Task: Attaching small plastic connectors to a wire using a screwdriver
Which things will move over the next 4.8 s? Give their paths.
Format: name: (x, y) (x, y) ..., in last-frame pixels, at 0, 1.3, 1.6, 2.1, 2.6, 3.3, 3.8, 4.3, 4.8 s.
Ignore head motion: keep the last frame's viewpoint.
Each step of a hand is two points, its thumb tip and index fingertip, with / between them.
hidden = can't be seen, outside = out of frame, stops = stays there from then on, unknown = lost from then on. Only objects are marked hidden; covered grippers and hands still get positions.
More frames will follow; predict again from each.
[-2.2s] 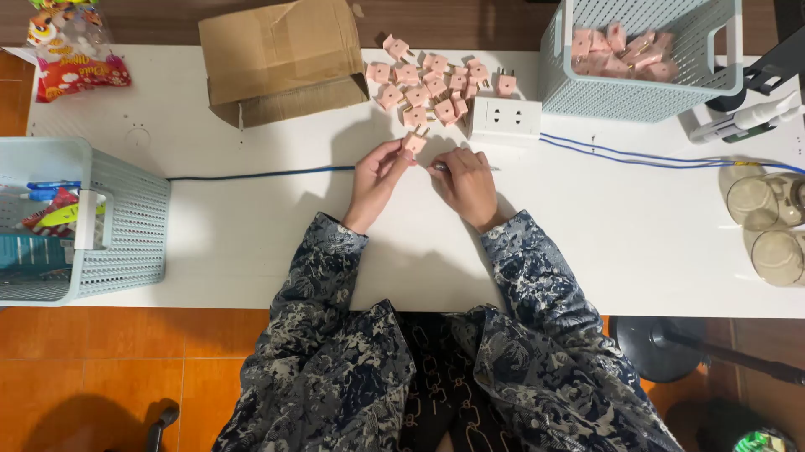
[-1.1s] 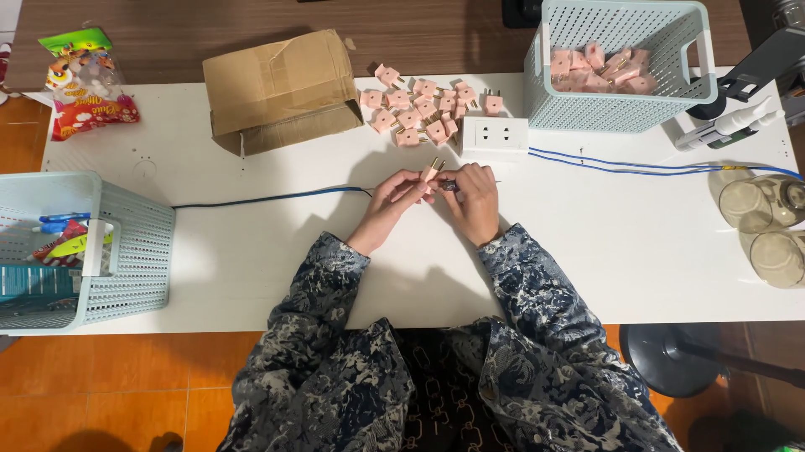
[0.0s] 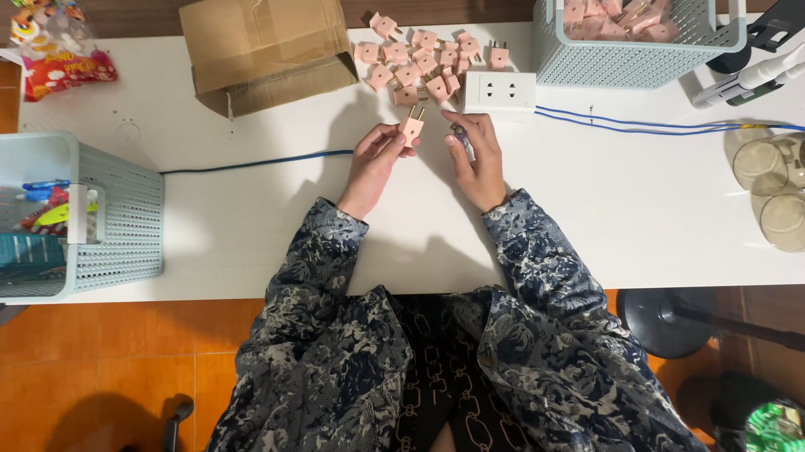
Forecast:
pink two-pin plug: (411, 128) (389, 119) (399, 119) (402, 117) (407, 126) (405, 134) (408, 127) stops
clear-handled screwdriver: (460, 136) (446, 130) (445, 138) (444, 145) (447, 143) (450, 142) (442, 140) (446, 141) (438, 140)
left hand: (404, 138)/(406, 134) (385, 127)/(383, 123) (393, 126)/(391, 118) (396, 129)/(396, 123) (407, 139)/(400, 126) (404, 145)/(394, 140) (410, 139)/(400, 124) stops
right hand: (451, 135)/(446, 110) (454, 140)/(454, 125) (445, 147)/(448, 133) (439, 148)/(441, 137) (445, 150)/(451, 138) (454, 153)/(452, 137) (444, 145)/(443, 132) (444, 145)/(452, 136) (442, 145)/(441, 138)

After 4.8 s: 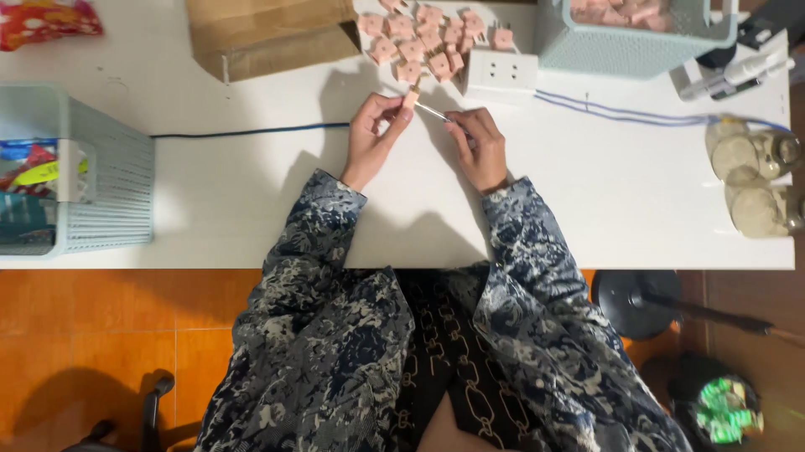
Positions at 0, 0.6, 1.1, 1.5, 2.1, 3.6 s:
right hand: (447, 122)/(446, 115) (455, 126)/(451, 117) (453, 120)/(451, 117) (450, 120)/(449, 115) (447, 124)/(454, 115) (447, 128)/(437, 139)

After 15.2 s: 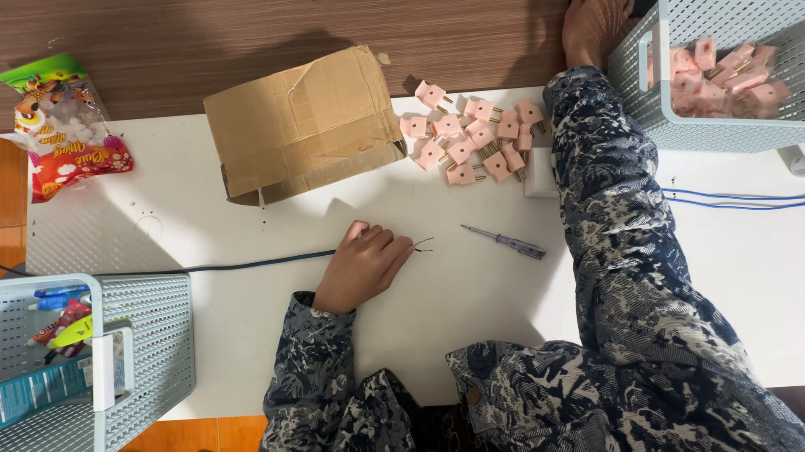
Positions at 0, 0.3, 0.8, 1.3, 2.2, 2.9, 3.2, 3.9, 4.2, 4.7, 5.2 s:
dark blue cable with stripped end: (231, 266) (229, 266) (231, 266) (232, 266) (231, 266) (233, 266) (232, 266) (232, 265) (232, 266) (236, 263) (257, 271)
left hand: (410, 246)/(399, 251) (408, 246)/(398, 251) (404, 242)/(393, 253) (405, 242)/(393, 253) (405, 242)/(395, 253) (405, 241)/(395, 252) (405, 241)/(395, 252) (405, 242)/(395, 253) (405, 242)/(395, 253) (409, 244)/(401, 245) (418, 239)/(414, 242)

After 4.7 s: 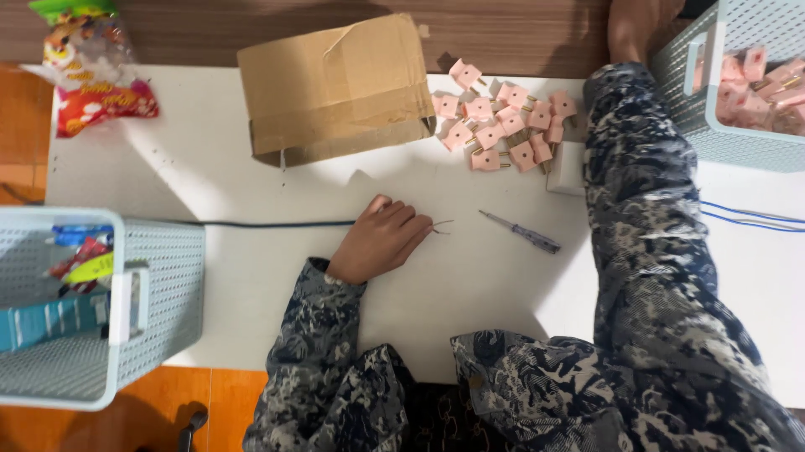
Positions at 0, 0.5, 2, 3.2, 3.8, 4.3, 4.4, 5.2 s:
clear-handled screwdriver: (521, 231) (521, 231) (514, 249) stops
dark blue cable with stripped end: (258, 225) (278, 235) (299, 258) (294, 237) stops
left hand: (430, 229)/(422, 229) (440, 224)/(436, 227) (484, 250)/(477, 250) (484, 239)/(474, 239) (478, 243)/(468, 245) stops

